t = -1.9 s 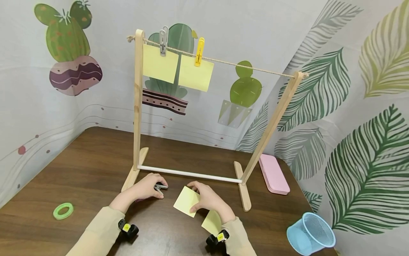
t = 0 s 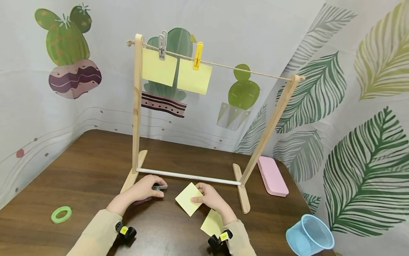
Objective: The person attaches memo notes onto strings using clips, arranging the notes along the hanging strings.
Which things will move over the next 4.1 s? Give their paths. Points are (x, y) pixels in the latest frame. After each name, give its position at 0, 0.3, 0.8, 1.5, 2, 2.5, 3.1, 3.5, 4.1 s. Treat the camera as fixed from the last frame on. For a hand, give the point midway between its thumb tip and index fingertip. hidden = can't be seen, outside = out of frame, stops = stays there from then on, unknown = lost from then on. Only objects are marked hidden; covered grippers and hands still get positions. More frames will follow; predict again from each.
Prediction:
yellow memo note: (189, 199) (190, 198) (194, 191) (207, 165) (214, 141) (221, 114) (227, 93) (227, 90) (227, 87)
gray clothespin: (160, 188) (159, 186) (162, 180) (181, 150) (203, 126) (227, 96) (243, 54) (236, 54) (233, 61)
left hand: (166, 192) (165, 189) (167, 181) (186, 153) (211, 130) (235, 99) (250, 54) (243, 45) (241, 46)
right hand: (192, 197) (192, 196) (197, 188) (210, 164) (217, 139) (224, 111) (231, 91) (231, 88) (230, 86)

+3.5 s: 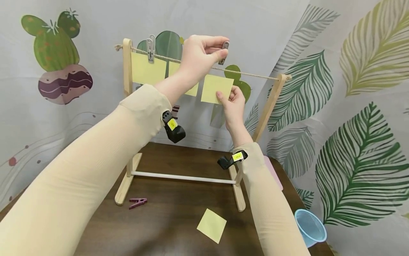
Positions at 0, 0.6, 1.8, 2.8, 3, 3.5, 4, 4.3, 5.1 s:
gray clothespin: (223, 54) (221, 61) (220, 67) stops
left hand: (230, 45) (228, 46) (227, 54) (224, 59) (223, 58) (222, 59) (212, 79) (196, 96) (162, 145)
right hand: (221, 88) (220, 86) (220, 83) (218, 84) (219, 85) (219, 84) (222, 91) (223, 106) (206, 166)

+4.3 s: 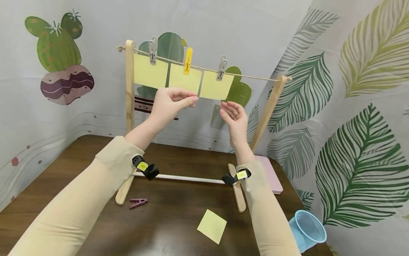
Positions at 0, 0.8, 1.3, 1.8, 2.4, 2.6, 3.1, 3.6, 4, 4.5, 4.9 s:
yellow memo note: (212, 227) (212, 227) (212, 227) (212, 227) (211, 224) (208, 221) (204, 215) (204, 214) (202, 213) stops
purple clothespin: (139, 203) (139, 203) (139, 203) (139, 203) (142, 201) (142, 200) (147, 197) (153, 195) stops
left hand: (197, 97) (163, 146) (156, 170) (154, 191) (145, 203) (144, 204) (149, 199) (156, 197) (157, 198) (149, 202) (148, 201)
right hand: (224, 106) (206, 167) (204, 192) (206, 207) (206, 207) (205, 205) (204, 200) (206, 207) stops

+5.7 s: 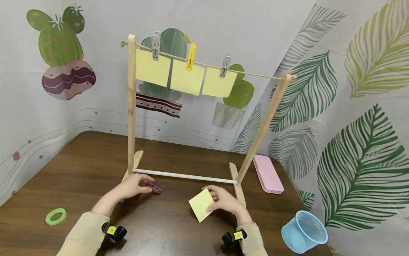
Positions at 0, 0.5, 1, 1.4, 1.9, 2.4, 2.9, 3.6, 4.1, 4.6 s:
yellow memo note: (202, 205) (203, 201) (203, 197) (203, 197) (205, 195) (209, 189) (221, 167) (238, 131) (246, 106) (249, 92)
purple clothespin: (153, 187) (156, 181) (157, 178) (156, 180) (157, 178) (161, 167) (187, 149) (235, 117) (261, 85) (270, 56)
left hand: (153, 187) (156, 181) (157, 175) (156, 172) (159, 174) (165, 169) (192, 151) (241, 118) (267, 85) (277, 55)
right hand: (204, 201) (206, 202) (206, 199) (206, 198) (208, 196) (212, 189) (224, 169) (241, 132) (248, 106) (252, 92)

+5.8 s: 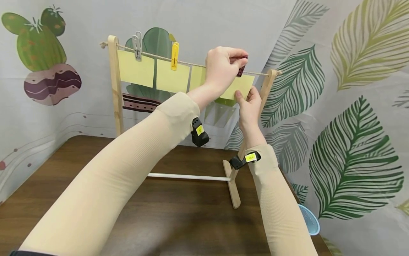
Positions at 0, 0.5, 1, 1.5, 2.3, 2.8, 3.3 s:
left hand: (250, 55) (252, 52) (252, 54) (249, 58) (246, 58) (249, 65) (221, 98)
right hand: (240, 87) (239, 87) (239, 86) (239, 85) (239, 86) (239, 88) (235, 102)

